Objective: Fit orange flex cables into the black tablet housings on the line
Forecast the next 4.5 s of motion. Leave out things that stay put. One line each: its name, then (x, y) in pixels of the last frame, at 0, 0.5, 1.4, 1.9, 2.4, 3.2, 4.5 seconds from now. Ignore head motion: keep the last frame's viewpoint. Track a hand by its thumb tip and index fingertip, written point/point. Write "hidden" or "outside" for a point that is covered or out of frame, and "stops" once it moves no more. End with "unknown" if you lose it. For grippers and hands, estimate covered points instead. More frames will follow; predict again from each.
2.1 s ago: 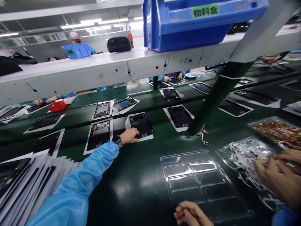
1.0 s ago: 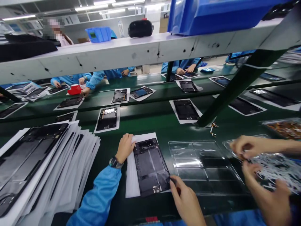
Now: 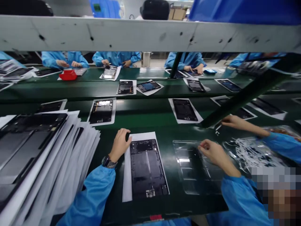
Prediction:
orange flex cable: (199, 148) (147, 157) (132, 151) stops
left hand: (130, 136)/(130, 133) (154, 163)/(152, 155) (131, 161)/(136, 159) (133, 161)/(137, 158) (133, 162)/(137, 159) (135, 163)/(138, 161) (131, 169)/(137, 164)
right hand: (198, 147)/(200, 147) (144, 151)/(150, 152) (134, 144)/(132, 145) (134, 147)/(134, 139) (134, 146)/(135, 141) (134, 146)/(136, 140) (146, 159)/(149, 161)

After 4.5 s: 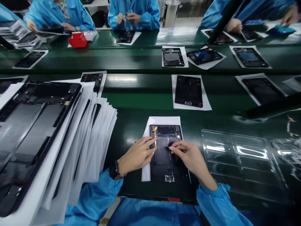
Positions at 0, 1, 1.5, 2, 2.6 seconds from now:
orange flex cable: (155, 136) (150, 139) (148, 138) stops
small orange-handled pick tool: (172, 149) (165, 152) (154, 151) (152, 151) hidden
left hand: (152, 153)/(157, 149) (150, 153)/(158, 149) (152, 158)/(155, 139) stops
right hand: (169, 146)/(171, 148) (167, 154)/(163, 151) (161, 153)/(154, 154) (160, 155)/(152, 152) (157, 153)/(151, 155)

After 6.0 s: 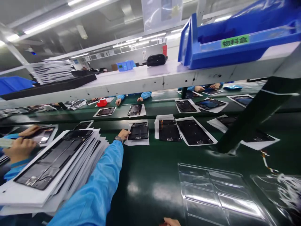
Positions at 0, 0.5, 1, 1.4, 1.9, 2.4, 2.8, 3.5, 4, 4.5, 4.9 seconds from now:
black tablet housing on white sheet: hidden (138, 131) (148, 179) (145, 180) (149, 181) (152, 184) stops
orange flex cable: hidden hidden hidden hidden (203, 188) (211, 187) (166, 188) (142, 161) stops

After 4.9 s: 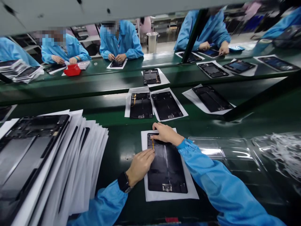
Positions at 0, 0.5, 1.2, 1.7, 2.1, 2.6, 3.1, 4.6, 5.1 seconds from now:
black tablet housing on white sheet: (166, 105) (166, 105) (166, 105) (166, 105) (166, 105) (166, 105) (166, 105) (166, 105) (140, 106)
orange flex cable: (153, 144) (152, 144) (152, 144) (153, 144) (156, 142) (158, 142) (158, 142) (134, 100) (134, 100)
left hand: (153, 157)/(155, 156) (152, 157)/(155, 156) (155, 160)/(156, 157) (150, 164)/(154, 160) (150, 167)/(149, 152) (150, 168)/(148, 153) (150, 168)/(148, 153) (152, 93)/(149, 90) (138, 124)/(138, 122)
right hand: (152, 137)/(154, 130) (152, 137)/(155, 130) (153, 136)/(155, 130) (164, 152)/(166, 154) (154, 159)/(151, 160) stops

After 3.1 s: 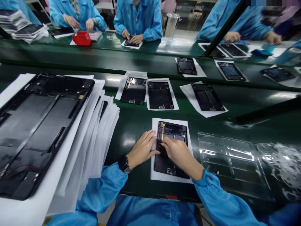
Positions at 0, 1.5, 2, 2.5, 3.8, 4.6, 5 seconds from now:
black tablet housing on white sheet: (160, 95) (160, 95) (143, 87) (155, 119) (173, 163) stops
orange flex cable: (162, 131) (144, 85) stops
orange flex cable: hidden hidden hidden (252, 165) (167, 148) (162, 142) (162, 142)
left hand: (159, 152)/(160, 138) (170, 80)/(168, 76) (151, 109)/(152, 107) (154, 140)/(159, 138) (160, 157)/(165, 151) (165, 155)/(168, 152) (163, 153)/(165, 151)

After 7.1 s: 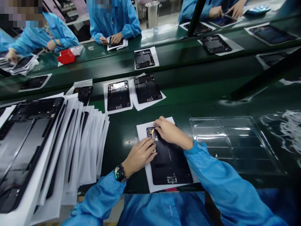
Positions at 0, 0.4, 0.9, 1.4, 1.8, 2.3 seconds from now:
small orange-handled pick tool: hidden (171, 148) (152, 154) (151, 154) hidden hidden
left hand: (156, 153)/(157, 147) (153, 158)/(155, 151) (152, 160)/(153, 142) stops
right hand: (157, 127)/(154, 126) (166, 148)/(168, 150) (156, 154)/(155, 158) (156, 155)/(151, 154) (155, 157)/(150, 160) (157, 156)/(153, 161)

